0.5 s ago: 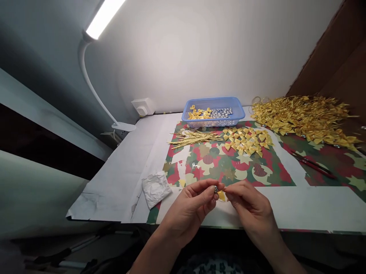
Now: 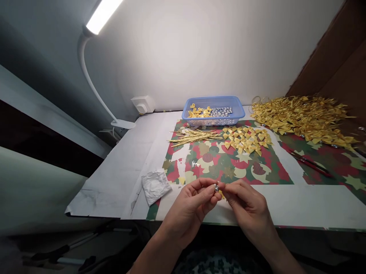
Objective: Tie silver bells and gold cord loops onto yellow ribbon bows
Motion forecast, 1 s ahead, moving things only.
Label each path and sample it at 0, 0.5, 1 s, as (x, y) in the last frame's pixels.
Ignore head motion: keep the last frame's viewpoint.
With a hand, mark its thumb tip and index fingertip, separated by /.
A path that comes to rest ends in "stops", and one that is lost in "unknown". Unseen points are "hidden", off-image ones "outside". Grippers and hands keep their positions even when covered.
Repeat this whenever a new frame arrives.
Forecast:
small silver bell: (217, 188) (222, 191) (226, 190)
left hand: (217, 186)/(218, 184) (225, 189)/(225, 186) (231, 195)/(231, 188)

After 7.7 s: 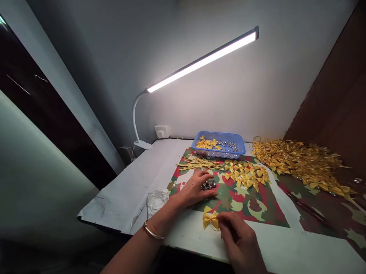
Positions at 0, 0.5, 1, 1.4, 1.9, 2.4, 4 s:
yellow ribbon bow: (211, 219) (211, 219) (211, 219) (211, 219) (211, 219) hidden (220, 229)
small silver bell: hidden hidden (203, 195) (213, 215) (214, 216) (218, 212) (216, 235)
needle with thread: hidden (221, 217) (222, 218) (218, 214) hidden hidden (231, 217)
left hand: (215, 187)/(215, 178) (196, 191)/(202, 194) (204, 197)/(207, 194) (215, 216)/(213, 210) (216, 218)/(216, 212) (219, 212)/(223, 211) (219, 222)/(226, 226)
right hand: (221, 220)/(215, 221) (224, 217)/(219, 220) (224, 218)/(220, 220) (224, 217)/(217, 217) (223, 219)/(214, 219) (224, 214)/(217, 208) (253, 199)/(249, 202)

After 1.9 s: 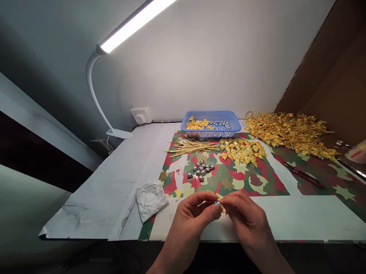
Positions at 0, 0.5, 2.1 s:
yellow ribbon bow: (222, 205) hidden (233, 222)
small silver bell: (218, 205) (221, 198) (227, 229)
left hand: (222, 206)/(219, 200) (222, 198)/(226, 196) (229, 213)/(236, 214)
right hand: (228, 205)/(218, 206) (227, 198)/(220, 194) (267, 180)/(266, 185)

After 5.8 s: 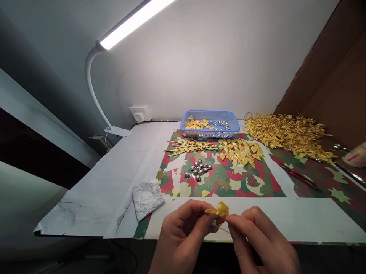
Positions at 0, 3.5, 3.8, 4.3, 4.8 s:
yellow ribbon bow: (220, 211) (222, 218) (229, 234) (226, 247) (231, 243)
small silver bell: (215, 223) hidden (218, 245) (212, 252) (221, 259)
needle with thread: (224, 221) (219, 234) (220, 221) (214, 264) (231, 224)
left hand: (218, 212)/(219, 214) (217, 225)/(223, 227) (225, 231)/(225, 233) (227, 243)/(229, 246) (230, 234)/(228, 236)

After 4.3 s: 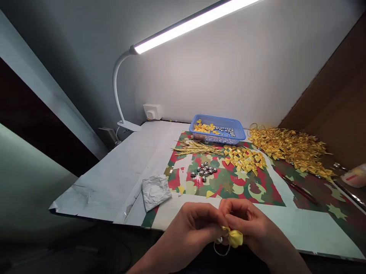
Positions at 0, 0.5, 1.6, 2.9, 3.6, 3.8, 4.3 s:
yellow ribbon bow: (233, 237) (238, 234) (238, 234) (229, 227) (229, 238) (224, 235) (223, 212)
small silver bell: (220, 240) (229, 245) (235, 241) (228, 235) (221, 234) (218, 234) (222, 216)
needle with thread: (221, 250) (236, 220) hidden hidden hidden (229, 224) hidden
left hand: (235, 232)/(237, 234) (238, 225)/(235, 228) (235, 230)/(237, 232) (235, 254)/(231, 204) (232, 240)/(231, 231) (228, 245)/(225, 197) (218, 201)/(220, 194)
right hand: (225, 213)/(227, 221) (237, 186)/(236, 189) (237, 218)/(241, 239) (237, 218)/(236, 238) (245, 192)/(240, 191) (235, 208)/(225, 201) (226, 206)/(227, 220)

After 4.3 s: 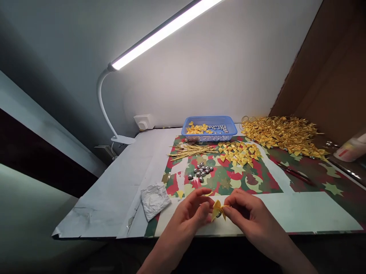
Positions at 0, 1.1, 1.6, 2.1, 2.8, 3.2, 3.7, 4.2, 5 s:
yellow ribbon bow: (219, 210) (219, 198) stops
small silver bell: (218, 215) (219, 203) stops
gold cord piece: hidden hidden hidden (196, 136) (196, 133) (231, 181) (229, 206) (225, 211) (222, 213)
left hand: (212, 201)/(216, 193) (194, 150)/(194, 150) (196, 147)/(195, 144) (192, 137)/(191, 136) (190, 128)/(190, 131) (238, 192)/(248, 195) (230, 212)/(225, 212) (226, 214)/(229, 213) (228, 221)/(230, 213)
right hand: (222, 204)/(226, 217) (239, 187)/(231, 177) (236, 187)/(229, 188) (234, 188)/(228, 189) (240, 184)/(231, 176) (240, 177)/(224, 190) (233, 198)/(222, 187) (233, 205)/(219, 191) (230, 207)/(215, 193)

